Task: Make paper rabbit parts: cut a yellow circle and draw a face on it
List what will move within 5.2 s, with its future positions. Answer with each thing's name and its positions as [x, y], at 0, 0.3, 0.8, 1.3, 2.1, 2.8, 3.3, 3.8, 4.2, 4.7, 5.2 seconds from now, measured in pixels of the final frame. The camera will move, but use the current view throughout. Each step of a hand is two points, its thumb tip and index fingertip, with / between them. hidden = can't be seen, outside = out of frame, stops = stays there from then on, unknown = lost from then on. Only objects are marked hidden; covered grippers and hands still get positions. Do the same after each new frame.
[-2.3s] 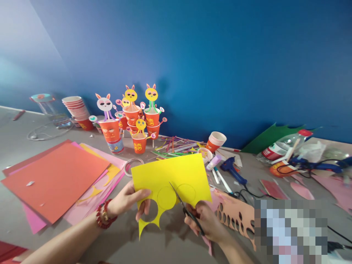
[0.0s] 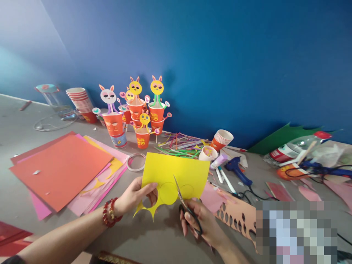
yellow paper sheet: [175, 177] [175, 177] [176, 177] [176, 177] [176, 179] [174, 180] [180, 170] [178, 174] stops
left hand: [158, 183]/[156, 196] [158, 183]/[156, 197] [158, 184]/[156, 197] [158, 184]/[156, 198] [156, 184]/[154, 199] [156, 185]/[152, 197] [163, 204]/[166, 186] [158, 189]/[160, 183] [159, 193]/[162, 183] [157, 192]/[163, 181] [156, 193]/[162, 182]
right hand: [183, 212]/[183, 217] [182, 212]/[184, 218] [183, 212]/[186, 219] [184, 212]/[189, 221] [184, 215]/[190, 222] [181, 216]/[192, 222] [186, 208]/[188, 215] [181, 214]/[184, 220] [182, 215]/[185, 219] [182, 214]/[186, 221] [182, 218]/[187, 223]

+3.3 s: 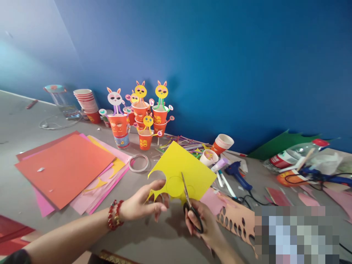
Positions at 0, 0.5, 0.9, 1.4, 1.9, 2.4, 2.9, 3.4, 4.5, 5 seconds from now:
black-handled scissors: [189, 205] [184, 207] [185, 207] [185, 207] [184, 209] [185, 211] [184, 210] [184, 211] [176, 207] [177, 205]
yellow paper sheet: [181, 172] [180, 176] [180, 177] [182, 177] [181, 177] [181, 178] [181, 178] [181, 179] [177, 176] [180, 179]
left hand: [165, 204]/[168, 188] [161, 190]/[162, 184] [161, 193]/[164, 184] [160, 193]/[165, 182] [158, 193]/[165, 183] [156, 193]/[164, 184] [155, 193]/[162, 183] [156, 192]/[160, 184] [160, 191]/[157, 195] [161, 190]/[159, 187]
right hand: [188, 210]/[188, 217] [182, 215]/[185, 221] [184, 215]/[185, 221] [184, 215]/[187, 222] [183, 218]/[188, 225] [184, 219]/[188, 226] [183, 220]/[189, 226] [182, 219]/[190, 226] [174, 215]/[179, 222] [175, 214]/[182, 219]

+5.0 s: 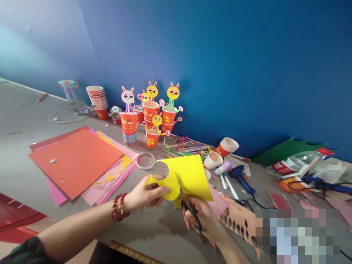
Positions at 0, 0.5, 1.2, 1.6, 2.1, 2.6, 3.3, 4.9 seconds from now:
black-handled scissors: [185, 202] [185, 202] [185, 204] [185, 204] [185, 205] [184, 202] [187, 203] [204, 184]
yellow paper sheet: [188, 177] [188, 178] [189, 181] [189, 181] [189, 182] [190, 180] [195, 179] [218, 163]
yellow paper circle: [171, 189] [171, 189] [170, 190] [170, 190] [169, 188] [170, 191] [172, 192] [190, 173]
left hand: [170, 187]/[166, 184] [170, 187]/[167, 181] [170, 187]/[168, 182] [170, 187]/[168, 185] [170, 183]/[166, 188] [169, 185]/[167, 187] [172, 186]/[169, 187] [190, 167]/[179, 186]
right hand: [185, 209]/[189, 216] [185, 210]/[188, 217] [185, 211]/[191, 217] [186, 212]/[191, 217] [183, 212]/[184, 219] [182, 210]/[183, 215] [186, 211]/[190, 216] [205, 191]/[206, 198]

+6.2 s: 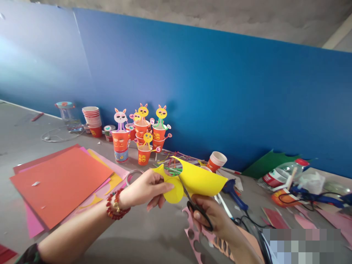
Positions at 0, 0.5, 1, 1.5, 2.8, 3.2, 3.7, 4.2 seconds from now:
yellow paper sheet: [200, 179] [200, 180] [200, 183] [201, 185] [196, 189] [197, 191] [206, 188] [193, 212]
yellow paper circle: [174, 191] [173, 190] [172, 189] [171, 188] [174, 195] [174, 195] [176, 185] [165, 196]
left hand: [177, 185]/[162, 204] [173, 184]/[161, 202] [172, 183]/[165, 193] [174, 181]/[165, 190] [174, 189]/[167, 197] [176, 189]/[167, 197] [180, 186]/[176, 188] [169, 196]/[166, 191]

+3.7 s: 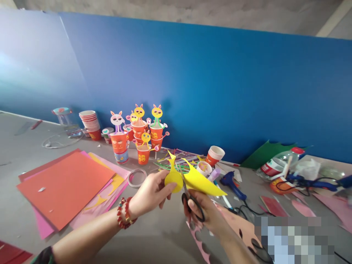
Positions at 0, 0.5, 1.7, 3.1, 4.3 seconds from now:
black-handled scissors: [188, 197] hidden [184, 222] [185, 219] [187, 220]
yellow paper sheet: [201, 183] [174, 221] stops
yellow paper circle: [174, 182] [164, 193] [172, 193] [175, 199] [175, 199]
left hand: [177, 183]/[174, 185] [168, 193]/[165, 188] [175, 190]/[173, 194] [178, 196]/[175, 200] [177, 196]/[175, 201]

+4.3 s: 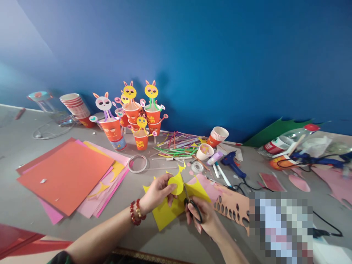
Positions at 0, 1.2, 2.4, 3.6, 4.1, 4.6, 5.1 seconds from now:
right hand: [187, 202]/[187, 211] [189, 204]/[194, 214] [189, 206]/[197, 216] [190, 209]/[199, 217] stops

